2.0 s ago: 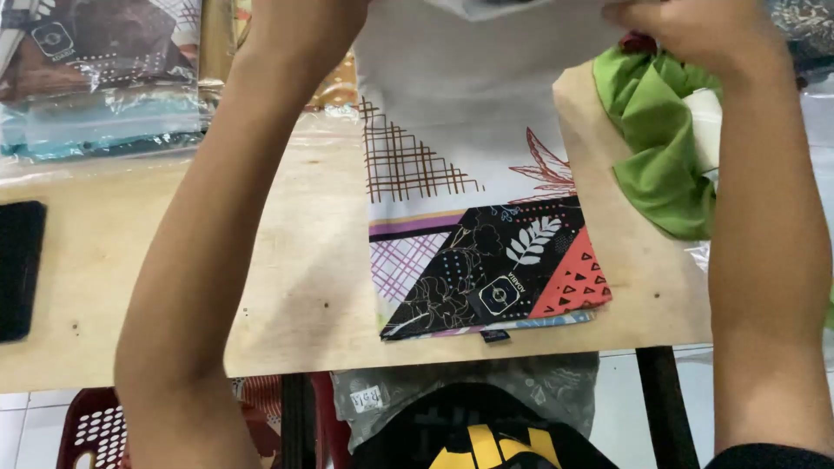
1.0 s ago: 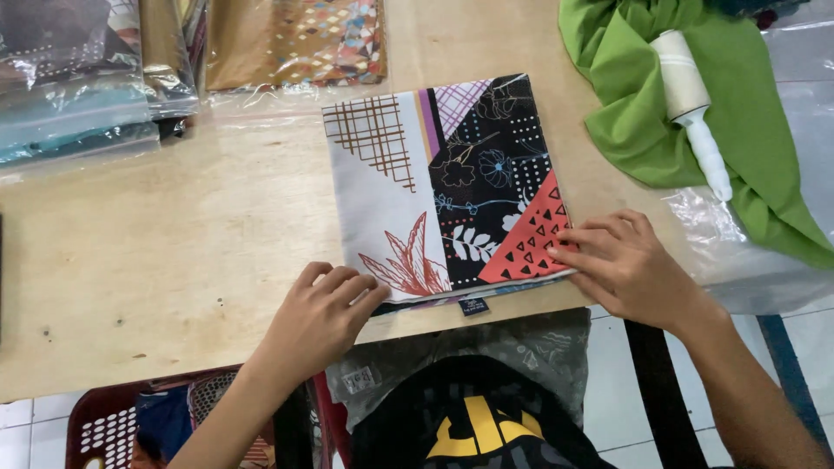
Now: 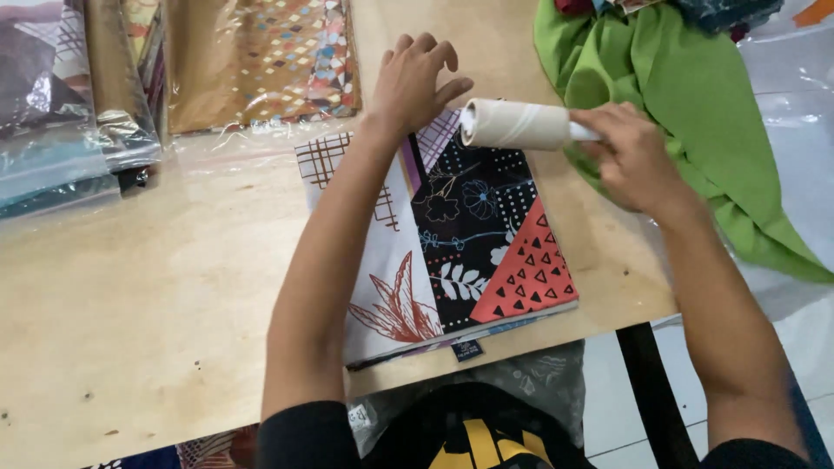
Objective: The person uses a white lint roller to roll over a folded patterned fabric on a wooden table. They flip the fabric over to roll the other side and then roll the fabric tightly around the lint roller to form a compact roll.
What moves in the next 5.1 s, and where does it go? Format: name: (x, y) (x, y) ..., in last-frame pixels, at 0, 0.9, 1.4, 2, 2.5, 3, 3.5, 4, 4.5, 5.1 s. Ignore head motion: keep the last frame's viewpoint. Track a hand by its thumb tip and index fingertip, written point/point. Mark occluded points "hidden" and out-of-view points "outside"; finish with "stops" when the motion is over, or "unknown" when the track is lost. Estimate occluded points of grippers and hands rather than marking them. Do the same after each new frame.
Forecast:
white lint roller: (528, 126) (560, 309) (506, 122) (576, 293) (484, 186) (494, 172) (502, 209) (519, 163) (496, 189) (549, 279)
left hand: (472, 80)/(451, 70) (496, 118)/(457, 80) (492, 104)/(459, 77) (492, 115)/(452, 80) (496, 112)/(457, 78) (498, 111)/(456, 77) (494, 111)/(457, 81) (495, 108)/(456, 74) (497, 113)/(458, 80) (486, 114)/(456, 80)
right hand: (588, 147)/(571, 115) (628, 293)/(594, 285) (572, 125)/(548, 105) (634, 270)/(609, 259) (533, 178)/(521, 157) (547, 156)/(534, 147) (566, 194)/(542, 187) (562, 170)/(561, 153) (555, 180)/(540, 163) (577, 237)/(567, 240)

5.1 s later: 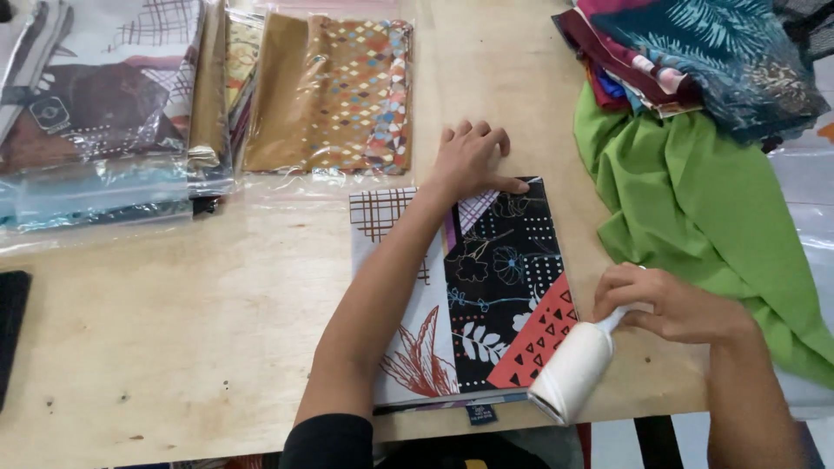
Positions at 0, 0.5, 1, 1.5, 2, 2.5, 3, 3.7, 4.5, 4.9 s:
white lint roller: (577, 362) (548, 223) (491, 229) (487, 256) (489, 241) (483, 245) (426, 225) (405, 249) (439, 191) (384, 174)
left hand: (528, 190)/(502, 156) (453, 190)/(436, 152) (438, 185)/(419, 164) (439, 180)/(418, 165) (439, 180)/(419, 164) (432, 175)/(415, 173) (389, 193)/(371, 161) (383, 191)/(368, 160) (339, 218)/(315, 172) (369, 284)/(308, 195)
right hand: (606, 320)/(596, 322) (586, 248)/(588, 224) (538, 243)/(528, 223) (543, 252)/(528, 234) (539, 245)/(528, 227) (536, 254)/(523, 234) (487, 235)/(472, 216) (466, 269)/(449, 240) (492, 214)/(483, 188) (433, 185)/(424, 171)

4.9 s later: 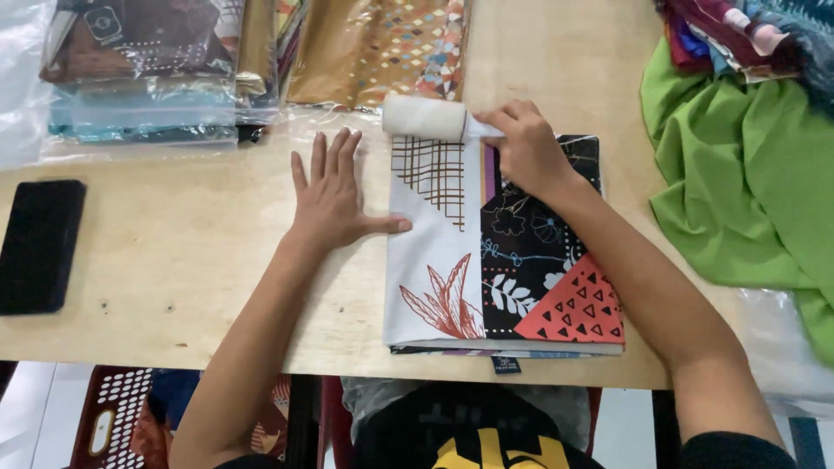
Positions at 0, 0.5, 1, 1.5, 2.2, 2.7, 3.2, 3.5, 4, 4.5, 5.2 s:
black, white and red patterned scarf: (502, 245) (502, 245) (502, 245) (502, 245) (495, 240) (502, 231) (623, 17) (513, 204) (513, 258) (512, 251) (512, 251)
white lint roller: (434, 120) (509, 207) (523, 119) (534, 315) (610, 75) (615, 61) outside (600, 306) (641, 325) (484, 265) (484, 262)
left hand: (411, 230)/(357, 133) (484, 336)/(509, 276) (452, 261)/(460, 252) (441, 199)/(458, 173) (416, 142)/(404, 118) (414, 131)/(403, 120) (399, 70)/(426, 99) (412, 292)/(431, 289) (467, 405)/(474, 371) (553, 404)/(626, 382) (544, 397)/(626, 381)
right hand: (484, 136)/(476, 120) (563, 202)/(550, 191) (573, 151)/(569, 126) (602, 304)/(582, 302) (583, 141)/(624, 126) (598, 132)/(613, 129) outside (639, 314)/(637, 292) (652, 374)/(641, 325) (548, 247)/(502, 233) (539, 250)/(533, 236)

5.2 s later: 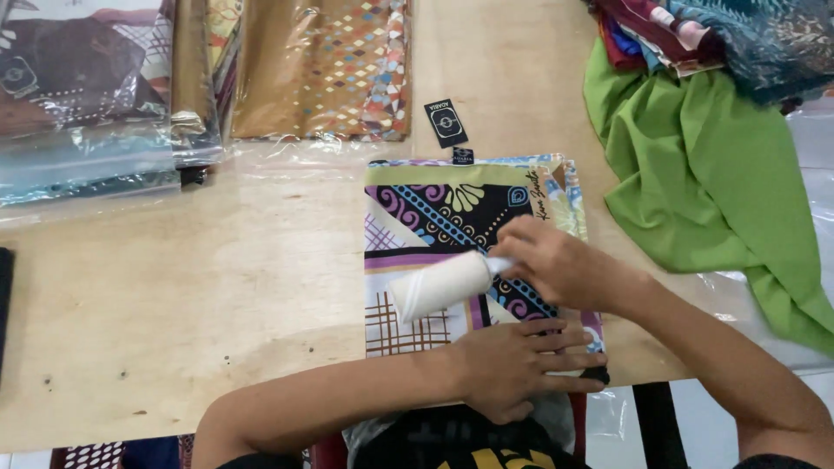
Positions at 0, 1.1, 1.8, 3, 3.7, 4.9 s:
white lint roller: (451, 283) (477, 182) (531, 168) (572, 147) (565, 297) (513, 394)
left hand: (525, 410)/(601, 386) (524, 417)/(601, 385) (525, 421)/(602, 384) (558, 403)/(587, 358) (508, 202)/(533, 183) (450, 185)/(466, 151)
right hand: (503, 265)/(496, 252) (537, 188)/(528, 180) (582, 190)/(578, 175) (615, 176)/(619, 162) (619, 314)/(616, 296) (573, 378)/(556, 361)

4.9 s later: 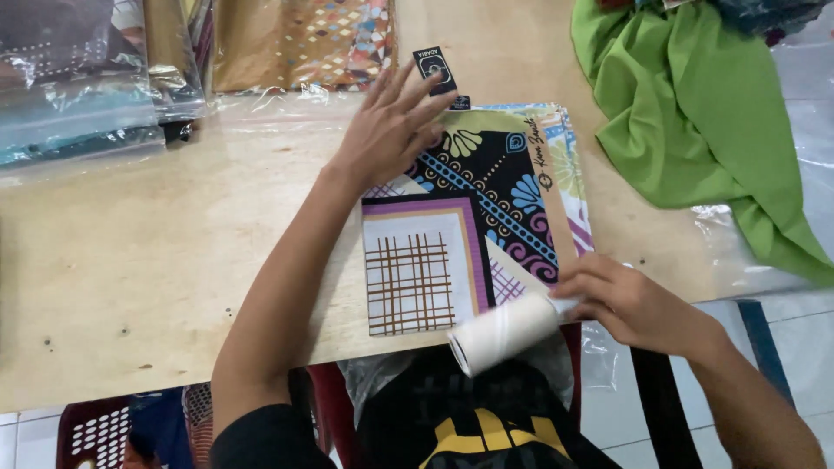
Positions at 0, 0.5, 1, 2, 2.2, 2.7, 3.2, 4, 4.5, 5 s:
black, white and red patterned scarf: (472, 219) (472, 219) (472, 219) (472, 219) (472, 219) (472, 219) (470, 216) (476, 214) (533, 125) outside
white lint roller: (515, 328) (419, 250) (488, 186) (543, 216) (506, 209) (512, 72) (368, 89) (496, 6) (552, 107) (592, 181)
left hand: (443, 128)/(456, 93) (393, 130)/(399, 94) (388, 125)/(413, 102) (433, 208)/(427, 190) (487, 329)/(488, 267) (485, 332)/(481, 268) (398, 298)/(351, 269) (372, 282)/(337, 296) (300, 58)/(288, 91) (287, 61)/(299, 76)
right hand: (571, 309)/(555, 293) (478, 255)/(466, 241) (539, 210)/(534, 191) (597, 235)/(596, 216) (560, 212)/(550, 197) (552, 102)/(552, 83) (399, 137)/(390, 104) (458, 88)/(488, 72) outside unknown

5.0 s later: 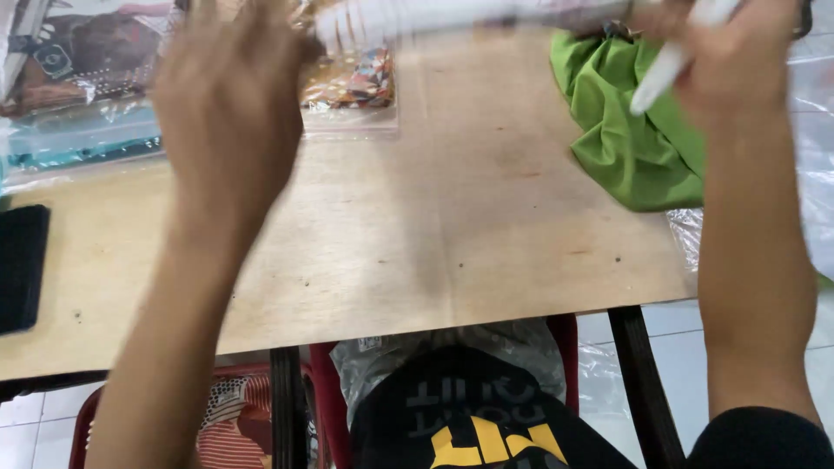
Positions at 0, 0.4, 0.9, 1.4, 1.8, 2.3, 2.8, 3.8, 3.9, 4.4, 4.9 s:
black, white and red patterned scarf: (476, 16) (453, 197) (456, 213) stops
white lint roller: (561, 181) (590, 226) (563, 191) (406, 209) (382, 100) (413, 163) (460, 205) (496, 94) (518, 146) (543, 95) (525, 193)
left hand: (276, 67)/(284, 78) (368, 298)/(380, 287) (425, 323)/(412, 292) (525, 314)/(561, 271) (521, 316)/(562, 271) (522, 321)/(563, 269) (524, 322)/(563, 268) (520, 324)/(563, 269) (520, 323)/(563, 268) (523, 313)/(561, 268) (518, 147)/(538, 126)

